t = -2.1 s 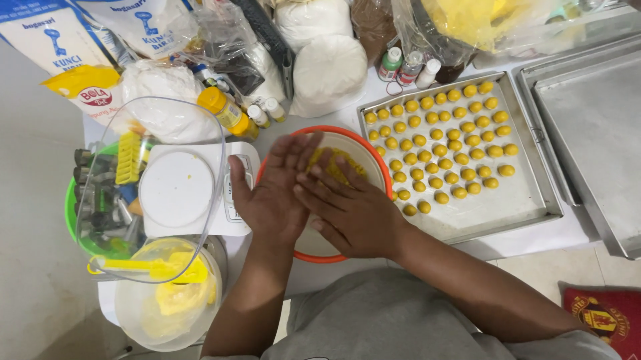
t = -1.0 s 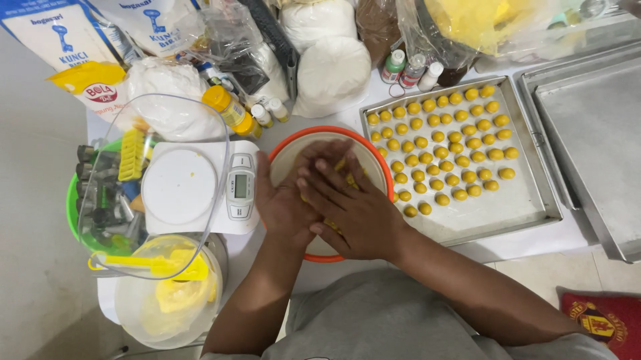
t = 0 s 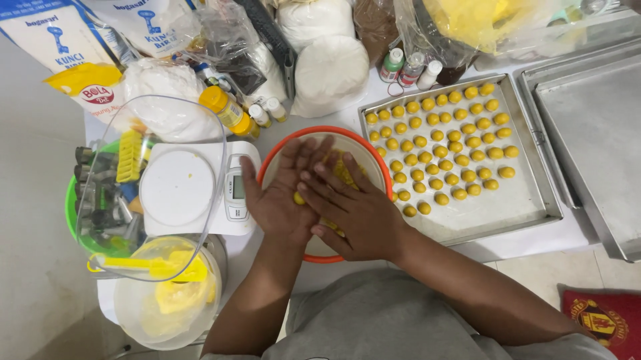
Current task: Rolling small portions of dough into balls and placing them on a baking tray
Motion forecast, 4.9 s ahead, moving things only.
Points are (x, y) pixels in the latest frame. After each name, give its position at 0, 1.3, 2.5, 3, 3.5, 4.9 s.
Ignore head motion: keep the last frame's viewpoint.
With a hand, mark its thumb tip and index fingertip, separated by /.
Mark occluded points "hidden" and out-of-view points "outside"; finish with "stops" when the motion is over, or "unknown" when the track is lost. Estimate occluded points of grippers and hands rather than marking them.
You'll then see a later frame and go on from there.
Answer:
small yellow dough ball: (299, 198) (357, 191) (500, 174) (512, 182) (521, 176) (403, 232)
left hand: (241, 166)/(296, 142) (300, 168)/(331, 160) (313, 198)/(318, 185) (309, 196)/(308, 193) (301, 202)/(297, 208) (305, 202)/(302, 192)
right hand: (312, 231)/(297, 189) (357, 198)/(355, 182) (498, 176)/(506, 174) (515, 187)/(519, 180) (528, 179)/(529, 173) (407, 236)/(404, 227)

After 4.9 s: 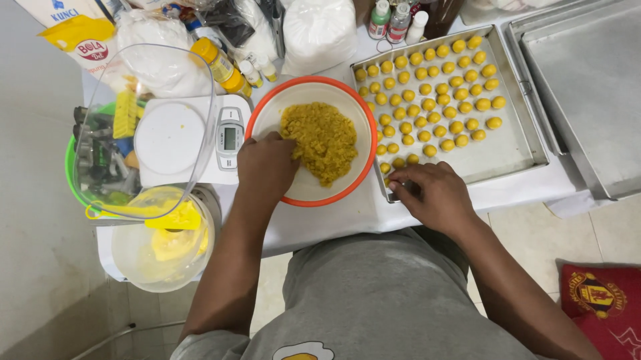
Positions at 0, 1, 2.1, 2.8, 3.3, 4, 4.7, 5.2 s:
small yellow dough ball: hidden (296, 143) (293, 134) (302, 113) (304, 116) (315, 119) stops
left hand: (295, 159)/(293, 150) (303, 149)/(302, 137) (299, 136)/(299, 127) (297, 113)/(296, 100) (315, 119)/(311, 107) (312, 117)/(310, 111) (313, 124)/(316, 109) (314, 120)/(312, 114)
right hand: (392, 186)/(389, 177) (327, 158)/(322, 142) (336, 162)/(329, 156) (325, 134)/(318, 113) (323, 126)/(311, 110) (319, 126)/(317, 114) (322, 125)/(314, 110) (321, 126)/(311, 110)

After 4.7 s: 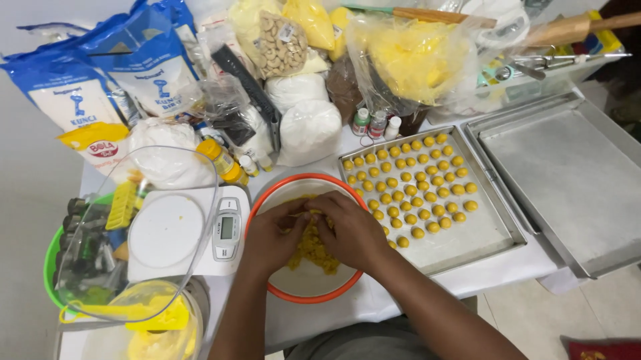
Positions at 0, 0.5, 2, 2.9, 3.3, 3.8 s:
small yellow dough ball: (312, 213) (313, 212) (279, 220) hidden hidden (280, 220)
left hand: (307, 216)/(309, 202) (308, 212)/(305, 207) (215, 198)/(265, 158) (248, 188)/(268, 186) (255, 180)/(270, 202) (250, 181)/(271, 186)
right hand: (316, 218)/(308, 204) (315, 219)/(306, 205) (288, 239)/(276, 204) (287, 247)/(274, 225) (383, 305)/(368, 289) (375, 284)/(351, 249)

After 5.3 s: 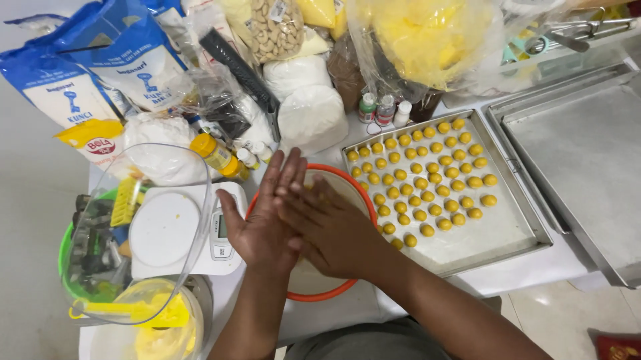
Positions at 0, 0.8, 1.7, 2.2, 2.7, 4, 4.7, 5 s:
small yellow dough ball: hidden (275, 216) hidden hidden (280, 221) hidden (420, 205) (472, 228)
left hand: (217, 193)/(277, 151) (208, 195)/(260, 152) (203, 195)/(246, 155) (213, 197)/(277, 158) (209, 199)/(266, 157) (222, 190)/(274, 160) (328, 236)/(330, 225) (331, 256)/(328, 243)
right hand: (287, 247)/(275, 207) (288, 249)/(272, 207) (291, 268)/(267, 243) (282, 280)/(260, 233) (289, 246)/(277, 210) (290, 279)/(265, 240) (418, 215)/(423, 198) (479, 242)/(477, 227)

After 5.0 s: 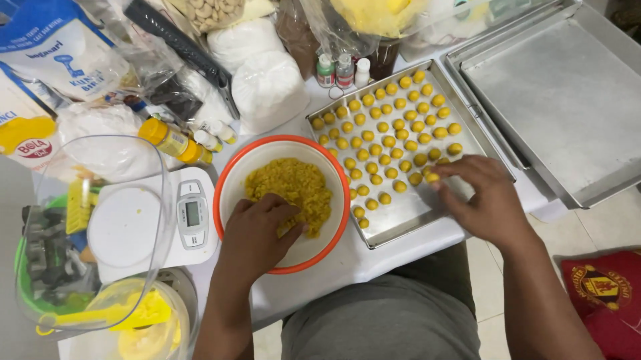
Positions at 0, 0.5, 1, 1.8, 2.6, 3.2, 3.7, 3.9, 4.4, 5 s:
small yellow dough ball: (432, 176) (382, 217) (369, 215) stops
left hand: (300, 226)/(296, 213) (296, 228)/(292, 220) (294, 225)/(293, 212) (315, 224)/(315, 219) (315, 228)/(312, 221) (313, 225)/(314, 222) (307, 230)/(312, 223) (308, 227)/(312, 223) (302, 227)/(310, 218) (307, 227)/(308, 212)
right hand: (439, 189)/(435, 173) (389, 223)/(383, 214) (378, 219)/(374, 210) (381, 218)/(375, 215) (380, 215)/(376, 213) (381, 216)/(382, 218) (382, 217)/(379, 217) (381, 218)/(377, 215) (381, 218)/(374, 216) (379, 220)/(377, 220)

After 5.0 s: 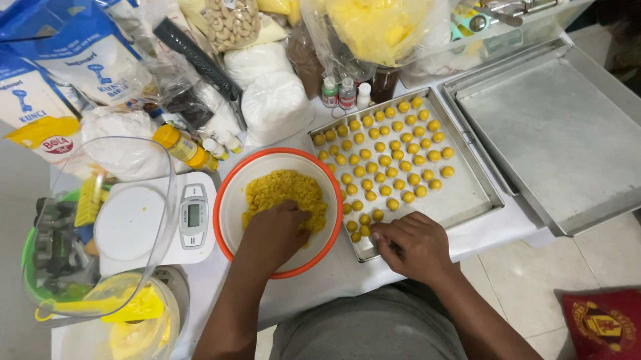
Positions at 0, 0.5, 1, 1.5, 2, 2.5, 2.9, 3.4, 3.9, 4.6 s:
left hand: (307, 237)/(308, 223) (300, 212)/(307, 203) (284, 214)/(279, 183) (281, 204)/(274, 183) (272, 195)/(268, 184) (278, 191)/(272, 189) (278, 191)/(274, 194) (276, 191)/(274, 184) (274, 191)/(264, 178) (275, 191)/(265, 177)
right hand: (375, 234)/(374, 234) (376, 233)/(370, 228) (283, 224)/(272, 203) (288, 201)/(272, 189) (285, 201)/(265, 173) (278, 207)/(275, 188) (279, 207)/(286, 197) (275, 205)/(287, 201) (279, 211)/(290, 205) (280, 216)/(289, 202)

